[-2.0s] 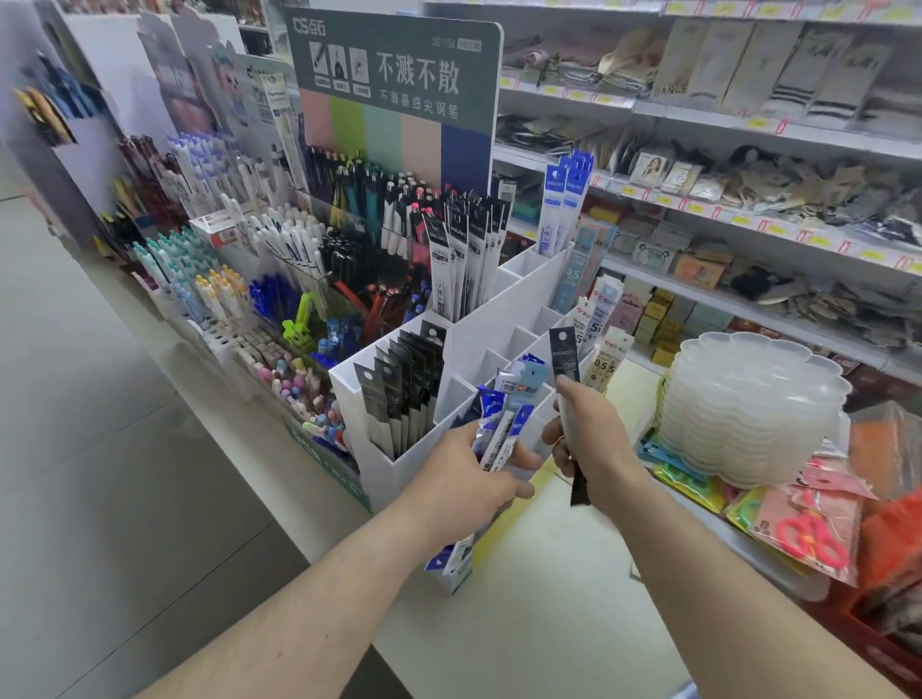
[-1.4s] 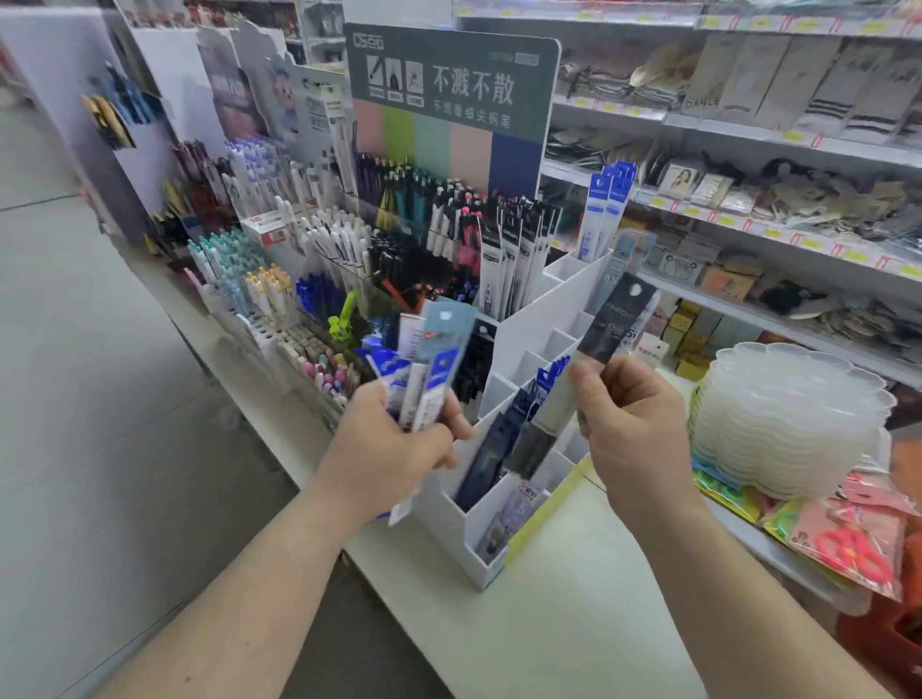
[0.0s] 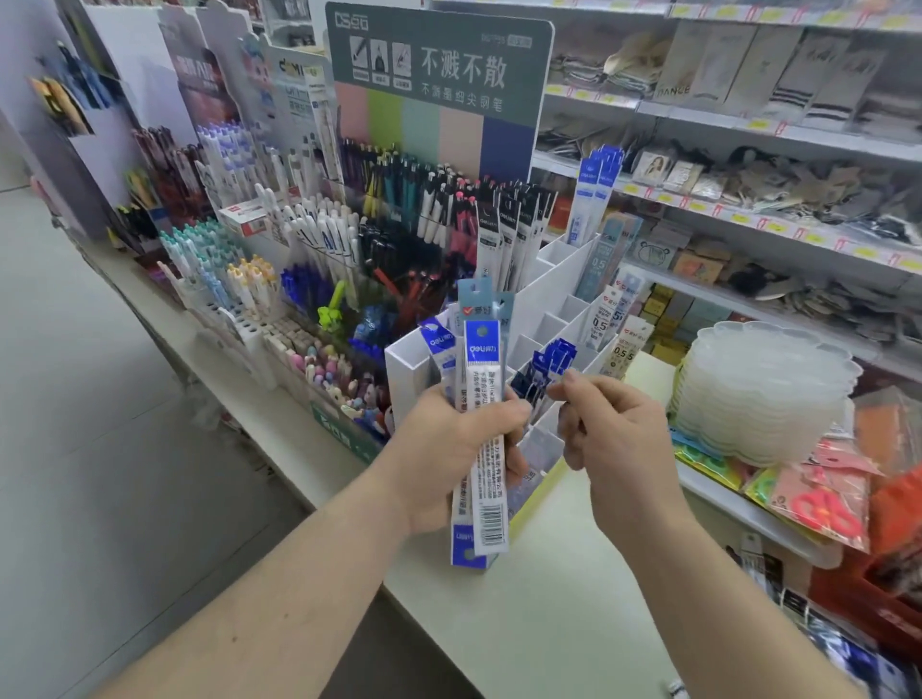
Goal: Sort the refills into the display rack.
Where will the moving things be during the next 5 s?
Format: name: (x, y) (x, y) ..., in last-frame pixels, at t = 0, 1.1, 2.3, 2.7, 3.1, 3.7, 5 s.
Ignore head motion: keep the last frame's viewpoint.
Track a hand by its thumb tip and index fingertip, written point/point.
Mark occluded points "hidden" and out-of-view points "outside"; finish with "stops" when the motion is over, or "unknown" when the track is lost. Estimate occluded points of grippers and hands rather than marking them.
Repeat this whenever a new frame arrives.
bunch of light-blue and white refill packs: (475, 425) (539, 428) (551, 440) (572, 450) (538, 439) (544, 449) (541, 449)
blue-topped clear refill packs: (486, 432) (623, 489) (690, 475) (645, 449) (651, 452) (603, 459) (620, 451)
left hand: (536, 411)/(526, 415) (588, 428)/(581, 420) (593, 452)/(589, 428) (628, 464)/(618, 443) (585, 441)/(581, 443) (574, 458)/(557, 446) (616, 473)/(604, 452)
right hand: (563, 373)/(546, 401) (555, 476)/(585, 444) (684, 421)/(620, 426) (658, 389)/(616, 406) (645, 400)/(632, 428) (597, 396)/(570, 417) (643, 391)/(600, 410)

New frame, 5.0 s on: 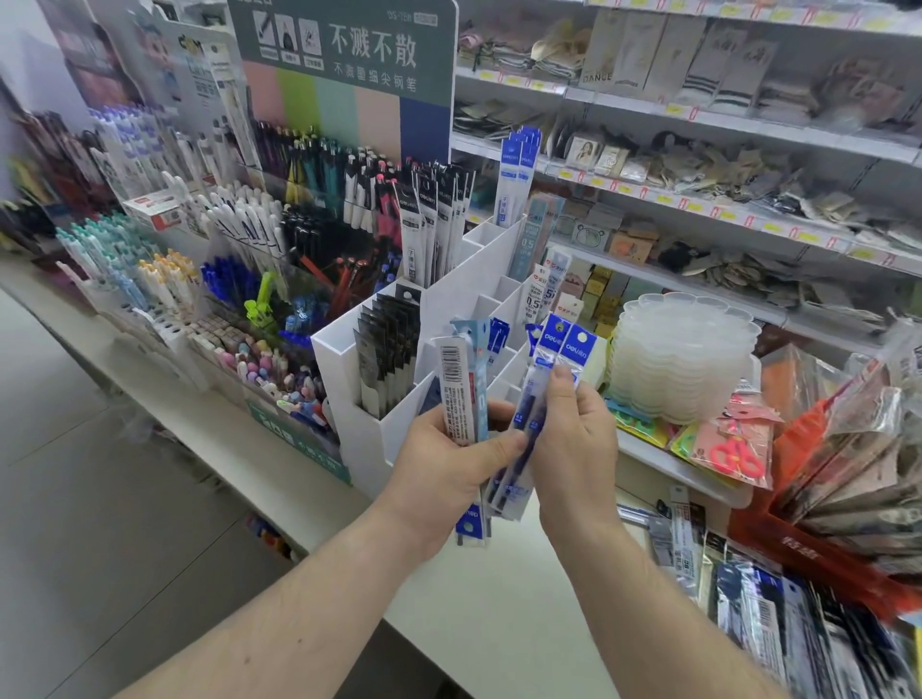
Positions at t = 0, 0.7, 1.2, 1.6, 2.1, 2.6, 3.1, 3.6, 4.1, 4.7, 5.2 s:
bunch of light-blue and white refill packs: (465, 421) (409, 392) (414, 407) (412, 400) (428, 400) (466, 413) (455, 428) (468, 415) (449, 459) (487, 431) (484, 414)
blue-topped clear refill packs: (539, 415) (562, 386) (513, 345) (486, 359) (486, 353) hidden hidden hidden hidden hidden hidden
blue-topped clear refill packs: hidden hidden hidden hidden hidden (474, 391) (529, 402) (538, 429) (552, 409) (568, 430) (544, 381)
left hand: (535, 435)/(524, 418) (452, 403)/(450, 397) (449, 418)/(452, 409) (449, 411)/(452, 402) (475, 410)/(466, 411) (508, 445)/(502, 400) (468, 420)/(493, 409) (473, 420)/(490, 401) (439, 430)/(465, 414) (544, 444)/(532, 424) (527, 398)/(529, 383)
right hand: (555, 356)/(521, 379) (561, 370)/(554, 384) (499, 335)/(503, 339) (478, 370)/(477, 381) (472, 396)/(465, 397) (450, 408)/(476, 416) (546, 367)/(547, 371) (496, 381)/(501, 380) (522, 343)/(542, 379) (547, 368)/(556, 384) (519, 412)/(541, 387)

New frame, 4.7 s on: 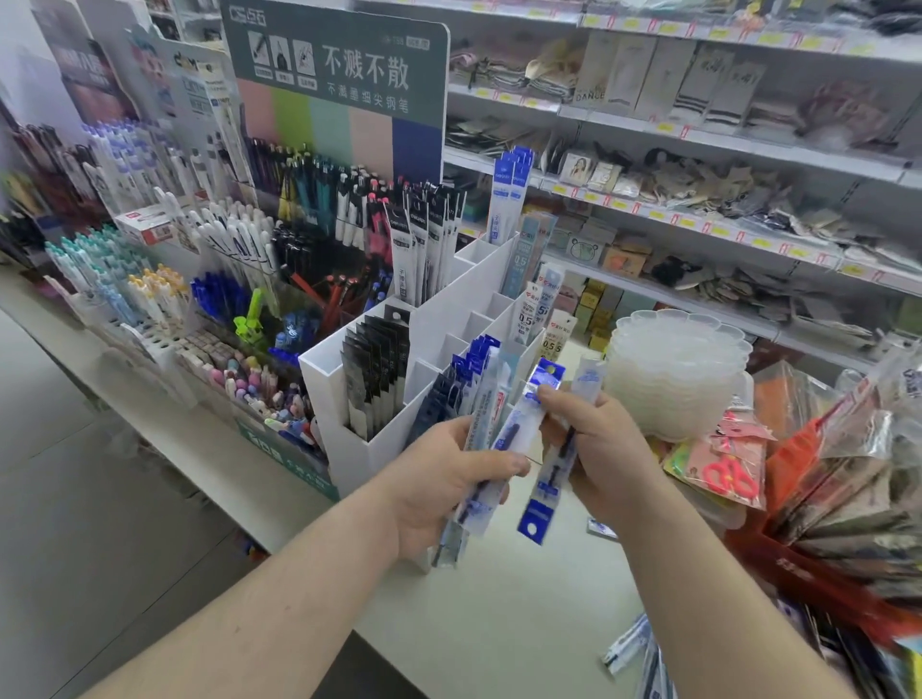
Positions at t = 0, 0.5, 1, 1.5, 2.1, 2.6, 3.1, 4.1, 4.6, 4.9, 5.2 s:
bunch of light-blue and white refill packs: (477, 454) (474, 437) (456, 436) (433, 419) (421, 406) (415, 388) (436, 391) (445, 407) (432, 405) (438, 418) (452, 415)
blue-topped clear refill packs: (559, 454) (535, 404) (507, 407) (481, 382) (486, 380) (468, 370) (490, 373) (503, 389) (492, 392) (496, 385) (509, 396)
left hand: (535, 469)/(523, 447) (517, 421)/(520, 405) (503, 430)/(504, 405) (482, 418)/(480, 390) (484, 405)/(459, 390) (470, 394)/(436, 396) (495, 404)/(456, 405) (481, 404)/(486, 406) (469, 395)/(478, 400) (472, 425)/(473, 411) (472, 441)/(472, 437)
right hand: (538, 390)/(546, 407) (508, 437)/(531, 411) (508, 457)/(506, 403) (470, 477)/(480, 443) (508, 466)/(497, 450) (504, 469)/(530, 450) (493, 457)/(502, 435) (491, 435)/(498, 438) (470, 435)/(479, 438) (461, 443)/(488, 453) (489, 396)/(487, 409)

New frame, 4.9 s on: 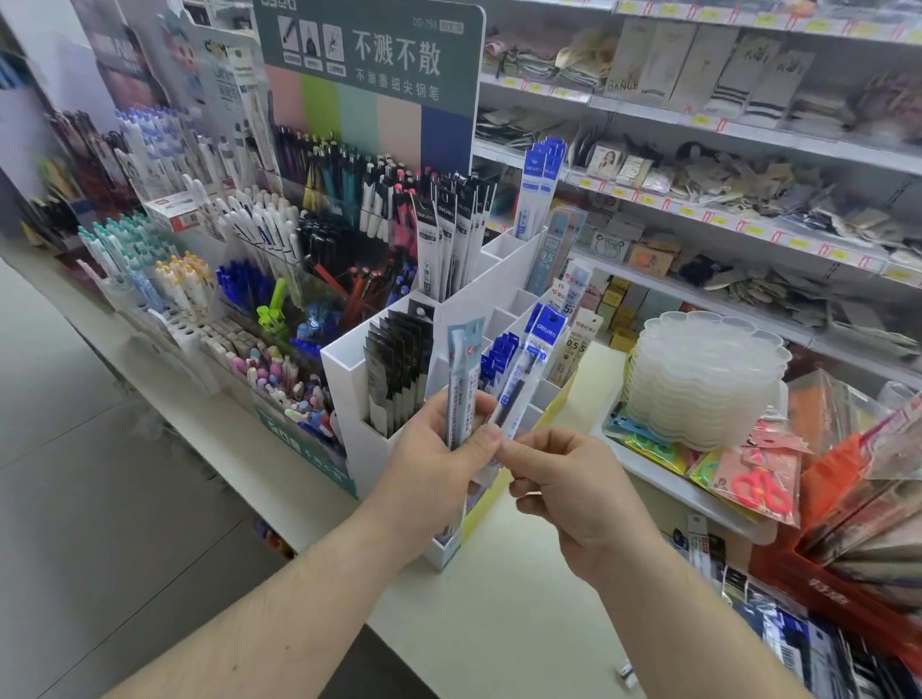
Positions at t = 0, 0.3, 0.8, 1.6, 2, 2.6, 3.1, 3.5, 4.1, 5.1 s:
bunch of light-blue and white refill packs: (460, 418) (474, 416) (427, 399) (419, 413) (426, 416) (467, 440) (480, 440) (484, 450) (490, 438) (532, 449)
blue-topped clear refill packs: (521, 386) (533, 399) (537, 366) (493, 391) (491, 385) hidden hidden hidden hidden hidden
white 0.5 refill pack: hidden hidden hidden hidden hidden (475, 409) (476, 459) (476, 446) hidden (495, 437)
left hand: (495, 426)/(497, 413) (494, 443)/(494, 440) (447, 419)/(448, 414) (439, 427)/(441, 416) (450, 429)/(455, 418) (481, 431)/(507, 418) (491, 430)/(507, 427) (480, 439)/(506, 432) (472, 436)/(484, 461) (558, 473)/(521, 418)
right hand: (483, 445)/(511, 457) (512, 398)/(510, 410) (517, 363)/(521, 371) (486, 395)/(488, 391) (484, 411)/(481, 411) (478, 408)/(483, 415) (504, 408)/(505, 396) (506, 419)/(505, 409) (531, 408)/(499, 429) (544, 435)/(519, 438)

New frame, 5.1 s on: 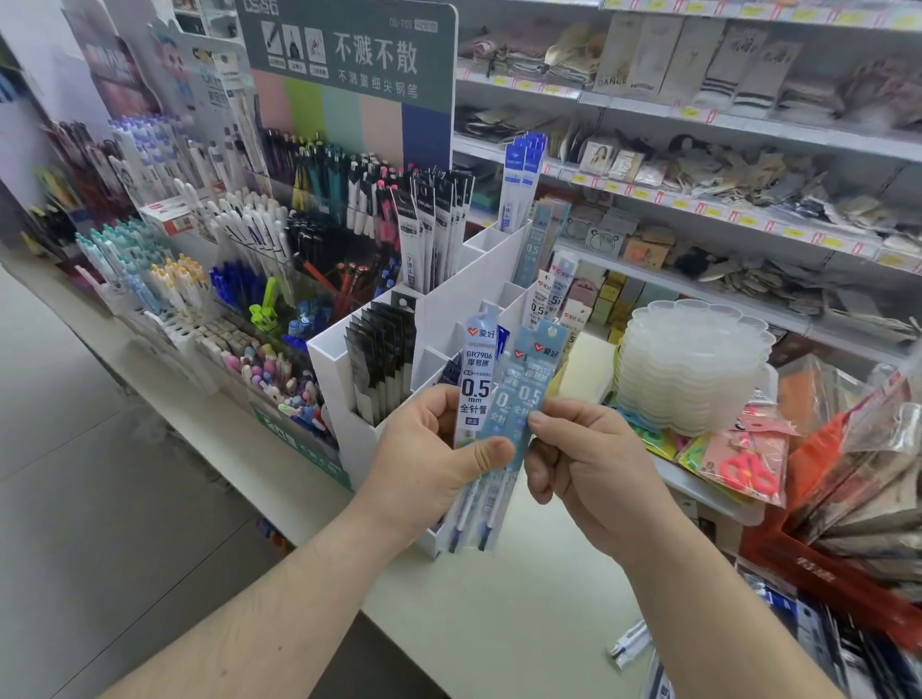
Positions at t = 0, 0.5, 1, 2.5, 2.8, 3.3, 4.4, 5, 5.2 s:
bunch of light-blue and white refill packs: (509, 429) (547, 424) (573, 356) (537, 249) hidden hidden hidden hidden hidden
white 0.5 refill pack: (471, 418) (512, 423) (495, 354) (491, 299) (508, 312) (572, 283) (540, 297) stops
left hand: (527, 448)/(498, 401) (550, 469)/(529, 422) (524, 374)/(518, 356) (519, 313)/(508, 300) (534, 327)/(524, 310) (538, 324)/(522, 302) (569, 394)/(570, 365) (687, 577)/(660, 528) (708, 590)/(662, 523)
right hand: (522, 418)/(495, 419) (554, 415)/(557, 424) (577, 351)/(583, 356) (526, 260)/(530, 261) (529, 254)/(520, 274) (574, 280)/(569, 289) (564, 347)/(560, 353) (746, 555)/(736, 574) (762, 648)/(769, 647)

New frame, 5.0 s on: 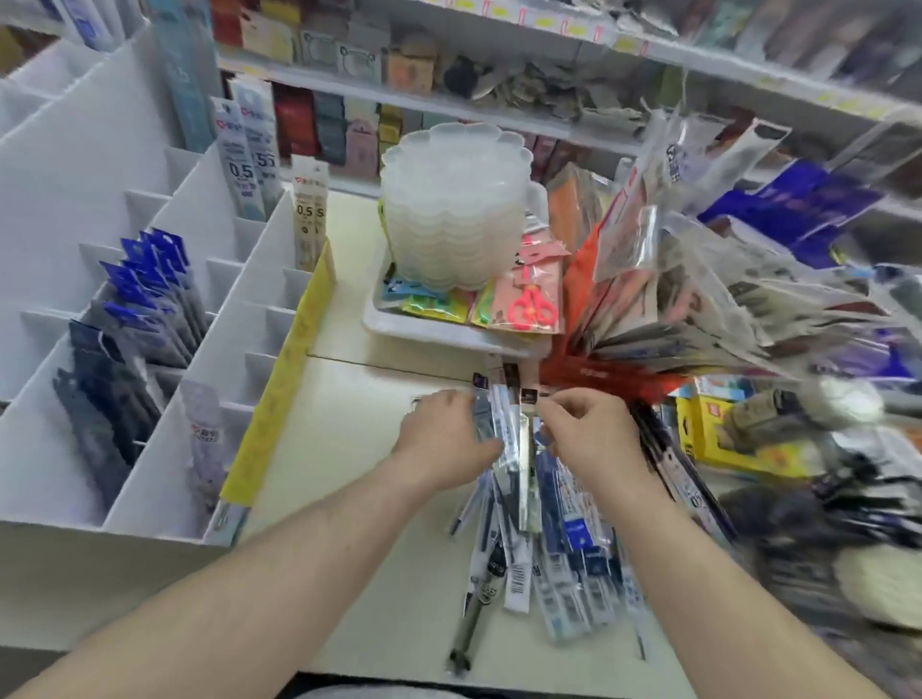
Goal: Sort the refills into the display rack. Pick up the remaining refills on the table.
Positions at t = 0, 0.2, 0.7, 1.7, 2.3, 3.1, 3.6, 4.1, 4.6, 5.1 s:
bunch of assorted refill packs: (493, 490) (493, 490) (519, 497) (424, 448) (401, 354) (315, 308) (267, 272) (286, 298) (352, 378) (356, 448)
gold refill pack with black top: (527, 458) (527, 458) (536, 449) hidden hidden (418, 480) (425, 438) (456, 414) (470, 465) (470, 465)
single light-blue refill pack: hidden hidden hidden hidden (466, 505) (372, 484) (350, 466) (346, 532) stops
left hand: (500, 436)/(472, 395) (521, 435)/(474, 387) (573, 468)/(476, 406) (434, 407)/(408, 378) (433, 360)/(410, 317) (356, 333)/(330, 274) (310, 297)/(264, 235) (322, 319)/(292, 260) (366, 404)/(346, 352) (385, 466)/(351, 398)
right hand: (541, 402)/(536, 422) (565, 472)/(571, 462) (555, 490)/(565, 469) (428, 568)/(492, 458) (510, 486)/(516, 478) (434, 491)/(437, 424) (455, 436)/(447, 416) (440, 438)/(452, 391) (334, 495)/(352, 388) (337, 492)/(342, 429)

